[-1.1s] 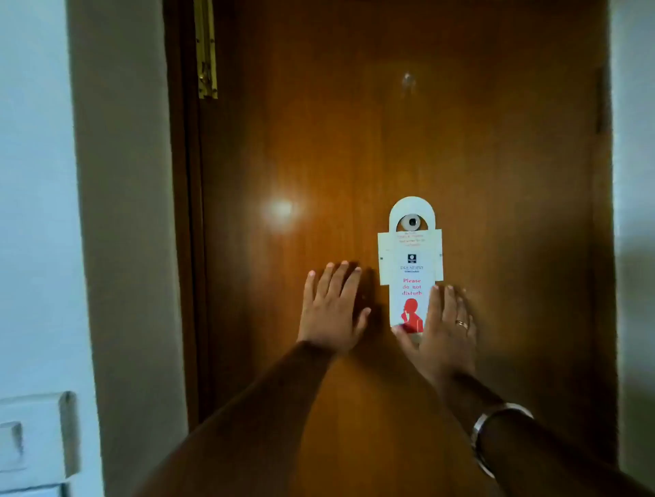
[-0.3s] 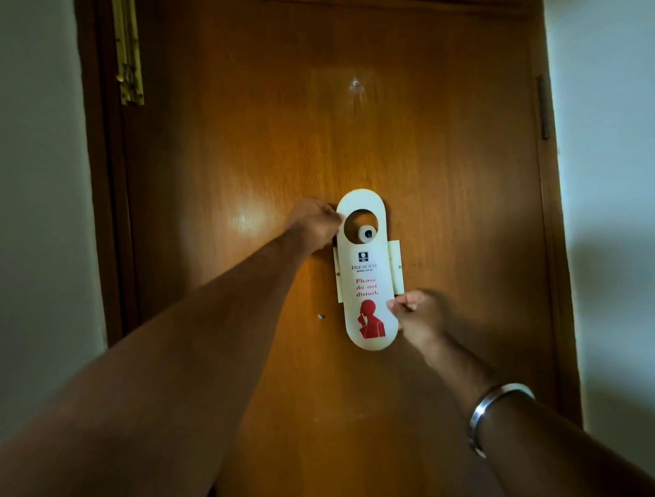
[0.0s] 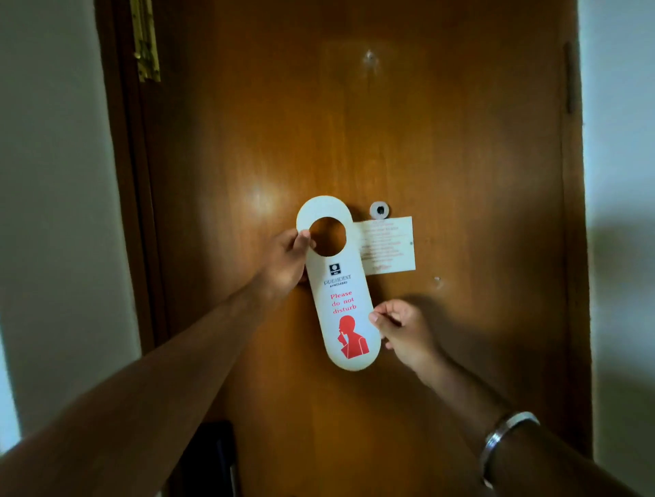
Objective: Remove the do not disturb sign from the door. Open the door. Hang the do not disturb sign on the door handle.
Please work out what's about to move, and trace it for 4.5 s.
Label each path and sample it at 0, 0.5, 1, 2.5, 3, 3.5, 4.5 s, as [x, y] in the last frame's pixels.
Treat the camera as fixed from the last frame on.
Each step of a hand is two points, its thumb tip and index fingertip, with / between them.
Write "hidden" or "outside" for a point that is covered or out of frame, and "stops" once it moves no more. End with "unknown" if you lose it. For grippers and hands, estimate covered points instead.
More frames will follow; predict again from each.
white do not disturb sign: [338, 284] [216, 406] [156, 435] outside outside hidden hidden
brown wooden door: [368, 384] [368, 384] [320, 387] outside outside hidden hidden
left hand: [308, 229]/[317, 244] [193, 395]/[208, 386] [128, 428]/[149, 419] outside outside outside unknown
right hand: [372, 313]/[373, 317] [263, 455]/[270, 460] outside outside unknown

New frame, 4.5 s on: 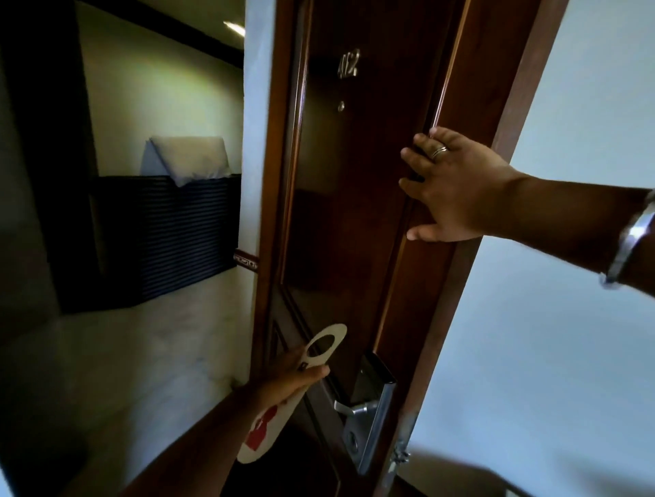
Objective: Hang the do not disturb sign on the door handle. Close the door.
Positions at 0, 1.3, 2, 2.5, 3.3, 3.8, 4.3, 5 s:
white do not disturb sign: [288, 400] [373, 434] [383, 431] [386, 430] [386, 430] hidden hidden hidden
brown wooden door: [358, 256] [369, 251] [371, 254] [370, 255] [283, 273] [201, 253] [186, 212] [162, 199]
left hand: [330, 365]/[323, 353] [396, 450]/[368, 389] [394, 456]/[357, 388] [395, 405]/[370, 407] [225, 416]/[235, 389] [118, 316]/[51, 249] [73, 232]/[27, 168] [34, 205]/outside
right hand: [405, 232]/[395, 173] [430, 246]/[408, 188] [438, 255]/[415, 198] [437, 253]/[416, 197] [232, 241]/[257, 196] [158, 259]/[143, 193] [93, 230]/[93, 169] [59, 215]/[61, 164]

